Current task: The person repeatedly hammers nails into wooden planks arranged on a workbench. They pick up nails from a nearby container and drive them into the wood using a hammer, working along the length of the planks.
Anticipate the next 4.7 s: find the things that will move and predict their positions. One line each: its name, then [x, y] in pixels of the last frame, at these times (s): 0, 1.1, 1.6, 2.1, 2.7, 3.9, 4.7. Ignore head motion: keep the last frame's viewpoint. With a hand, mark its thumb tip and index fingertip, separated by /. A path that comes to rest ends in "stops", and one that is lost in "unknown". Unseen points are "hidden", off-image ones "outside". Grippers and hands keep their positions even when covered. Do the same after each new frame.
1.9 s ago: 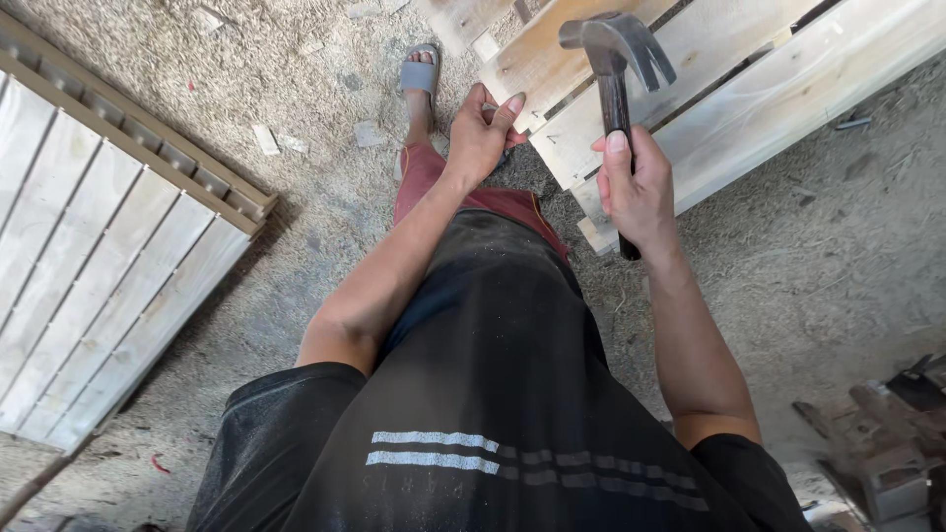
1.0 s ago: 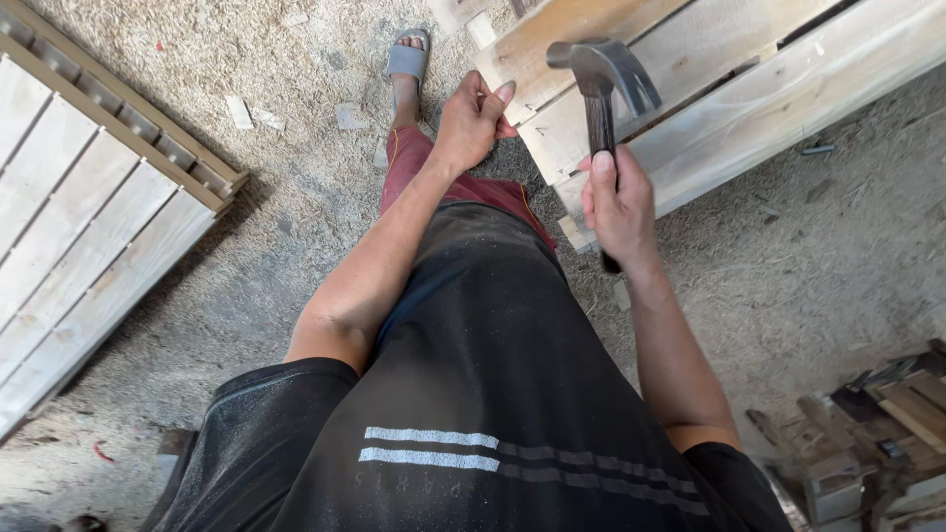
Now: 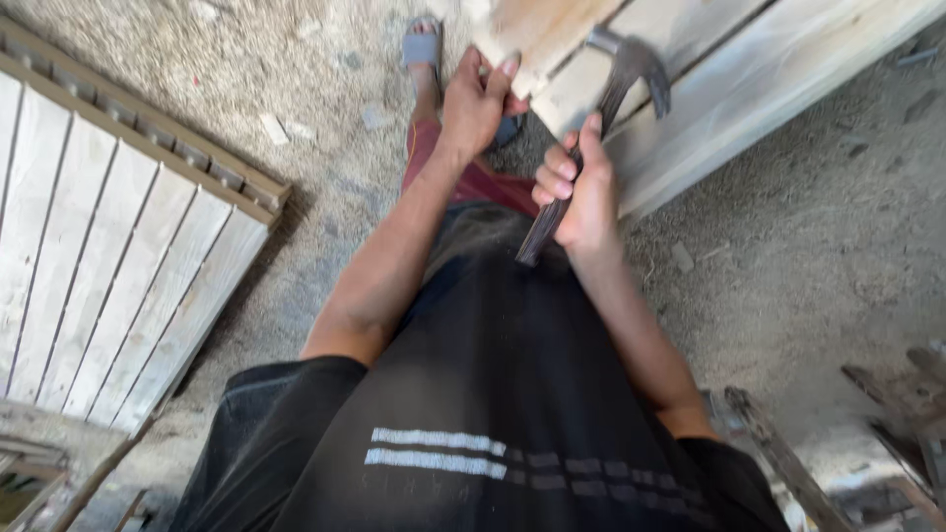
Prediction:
claw hammer with dark handle: [606, 112] hidden [570, 18] [648, 147] [562, 135] outside outside
left hand: [510, 63]/[500, 73] [514, 62]/[502, 77] [515, 58]/[504, 72] [509, 68]/[498, 80] [513, 72]/[504, 82] outside/[439, 6] [450, 1]/[442, 14]
right hand: [604, 122]/[576, 147] [580, 13]/[600, 5] [554, 27]/outside [610, 223]/[588, 218] [557, 182]/[565, 189] [553, 53]/[546, 94] [565, 33]/[559, 75]

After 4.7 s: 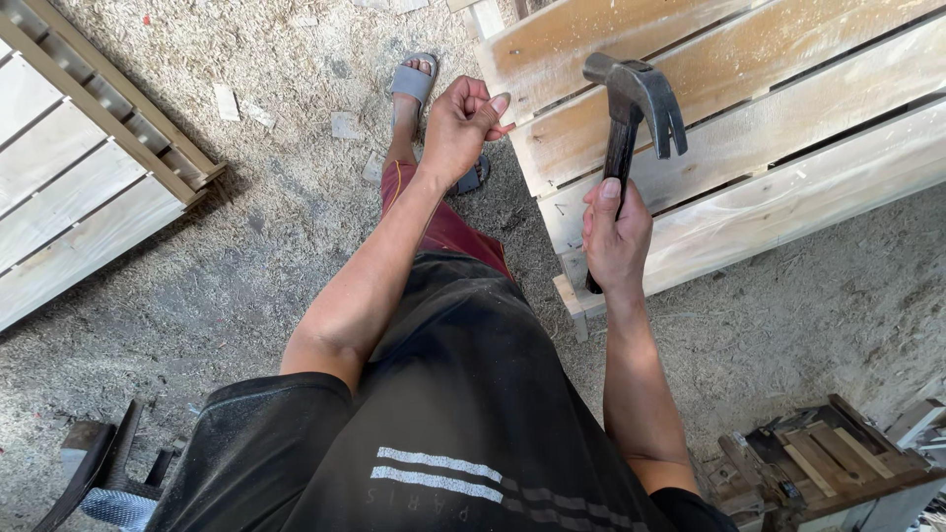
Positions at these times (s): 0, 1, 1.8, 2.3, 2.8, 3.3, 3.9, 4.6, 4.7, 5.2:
claw hammer with dark handle: [622, 136] [602, 129] [575, 130] [568, 142] [579, 139] [589, 88] [556, 5] [571, 18] stops
left hand: [504, 97]/[491, 103] [505, 95]/[493, 102] [504, 96]/[494, 99] [499, 98]/[490, 101] [471, 51]/[469, 54] [468, 7]/[450, 17] [480, 17]/[458, 22] outside/[459, 11] [475, 6]/[459, 20] [472, 12]/[460, 23]
right hand: [611, 180]/[589, 203] [591, 172]/[591, 182] [571, 166]/[581, 180] [569, 179]/[576, 183] [582, 177]/[583, 192] [590, 128]/[564, 168] [561, 56]/[571, 83] [570, 64]/[578, 85] [567, 70]/[578, 95] [572, 72]/[578, 95]

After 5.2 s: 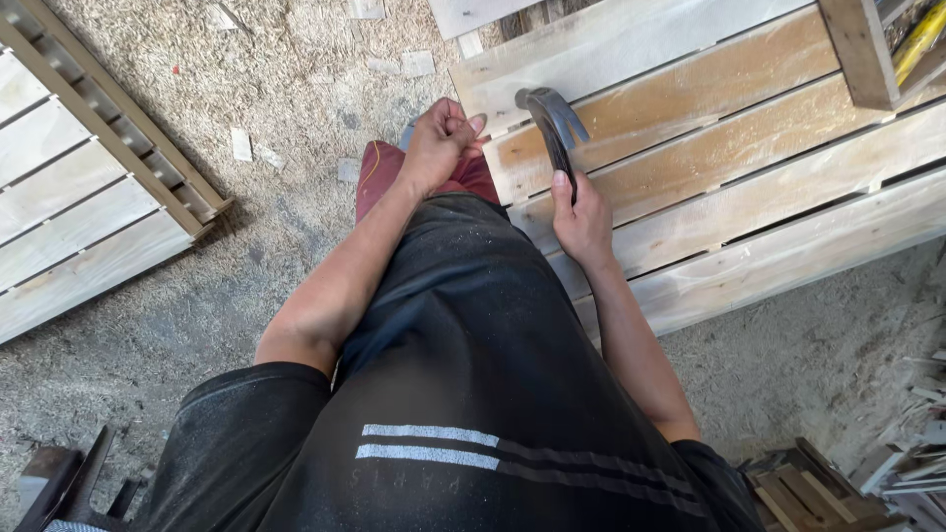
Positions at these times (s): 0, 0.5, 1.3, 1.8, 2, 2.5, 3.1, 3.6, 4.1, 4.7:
claw hammer with dark handle: [557, 140] [551, 142] [551, 141] [553, 140] [553, 138] [554, 133] [561, 112] [538, 16] outside outside
pale pinkish-white wooden plank: [476, 13] [476, 13] [476, 13] [476, 13] [476, 13] [476, 13] [476, 13] outside outside outside
left hand: [479, 122]/[468, 128] [483, 119]/[470, 124] [477, 114]/[471, 111] [478, 112]/[472, 111] [476, 111]/[471, 114] [475, 108]/[471, 105] outside outside outside outside
right hand: [557, 177]/[562, 191] [557, 179]/[563, 187] [553, 178]/[563, 195] [553, 176]/[562, 194] [553, 173]/[562, 192] [554, 165]/[562, 180] [568, 135]/[558, 168] [540, 46]/[524, 90] outside/[498, 4] outside

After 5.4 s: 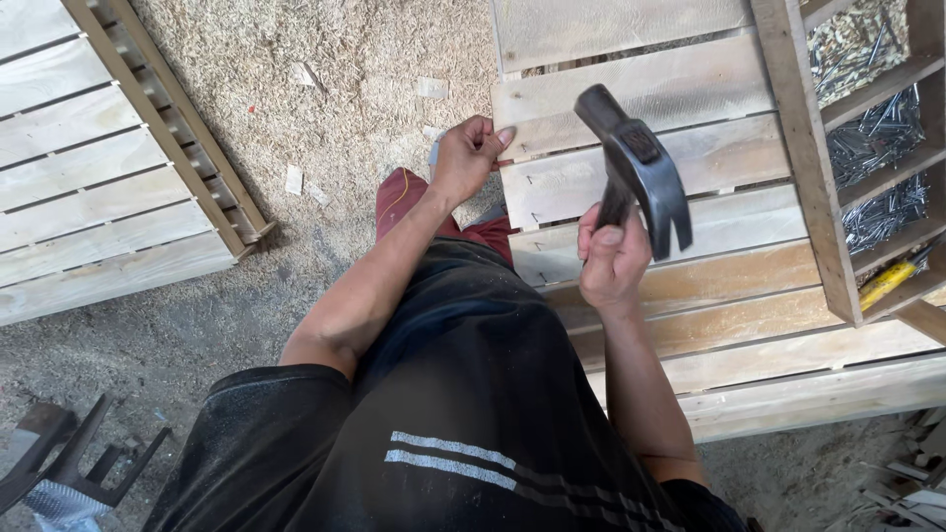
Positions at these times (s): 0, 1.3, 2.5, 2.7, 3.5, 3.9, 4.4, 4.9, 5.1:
claw hammer with dark handle: [624, 180] [610, 216] [592, 239] [592, 238] [578, 268] [561, 236] [640, 291] [613, 318] [587, 296]
pale pinkish-white wooden plank: [658, 166] [666, 188] [648, 196] [649, 198] [644, 201] [656, 207] [587, 274] stops
grey-beige wooden plank: [636, 92] [602, 138] stops
left hand: [511, 129]/[504, 143] [523, 212]/[522, 200] [524, 203]/[514, 197] [523, 200]/[514, 196] [521, 197]/[513, 190] [522, 202]/[514, 194] [529, 262]/[527, 251] stops
right hand: [611, 237]/[590, 226] [607, 251]/[583, 270] [591, 271]/[572, 289] [591, 267]/[572, 286] [569, 287]/[567, 270] [563, 269]/[568, 259] [633, 318]/[605, 330] [610, 345]/[589, 355] [584, 324]/[591, 332]

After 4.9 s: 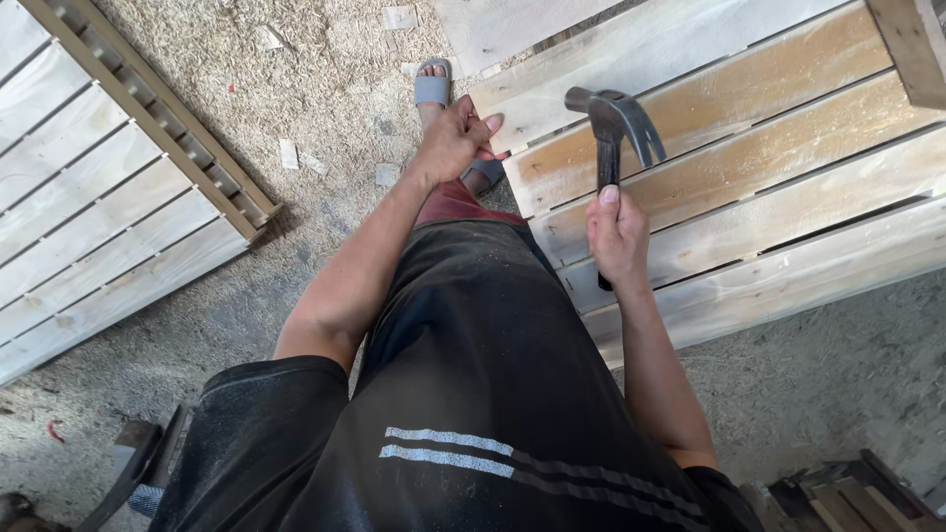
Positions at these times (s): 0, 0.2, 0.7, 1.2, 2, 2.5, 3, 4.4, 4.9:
claw hammer with dark handle: [609, 155] [576, 143] [570, 145] [568, 153] [555, 107] [576, 170] [582, 107] outside [271, 262]
left hand: [498, 116]/[494, 115] [499, 116]/[495, 112] [499, 118]/[494, 120] [497, 121]/[492, 127] [503, 129]/[494, 142] [495, 143]/[482, 154] outside outside outside
right hand: [611, 188]/[592, 214] [578, 177]/[592, 191] [567, 192]/[582, 203] [570, 196]/[586, 206] [562, 158]/[574, 177] [583, 220]/[574, 233] [552, 157]/[535, 164] outside [245, 71]/[268, 77]

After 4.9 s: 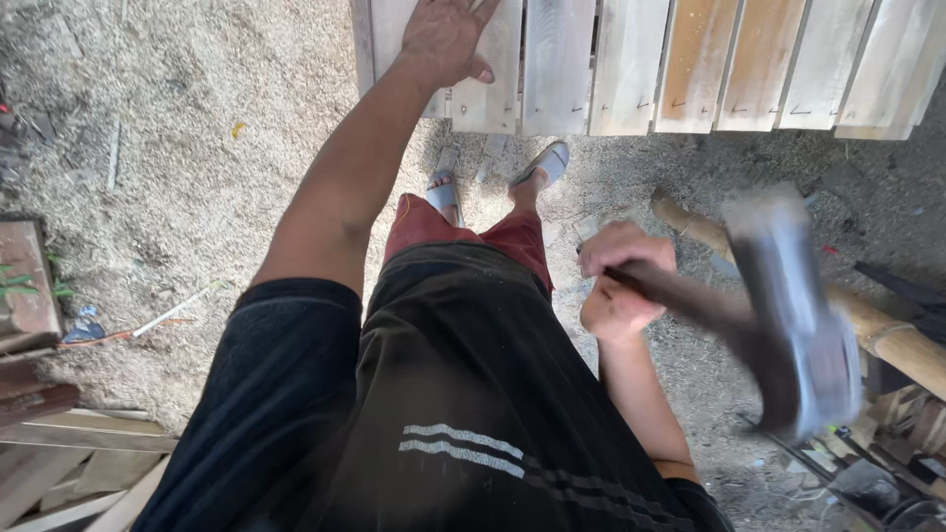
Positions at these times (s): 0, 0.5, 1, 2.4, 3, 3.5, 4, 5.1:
claw hammer with dark handle: [739, 318] [624, 199] [535, 138] [737, 249] [770, 297] [626, 147] [619, 136] [776, 211]
left hand: [492, 76]/outside [491, 84]/[488, 3] [497, 72]/outside [534, 86]/[553, 15] [532, 109]/outside [532, 111]/outside [535, 106]/outside [548, 125]/[613, 58]
right hand: [607, 270]/[596, 262] [587, 230]/[563, 225] [540, 184]/[535, 191] [656, 250]/[637, 233] [684, 281]/[677, 242] [616, 192]/[608, 201] [602, 188]/[598, 194] [699, 242]/[685, 216]

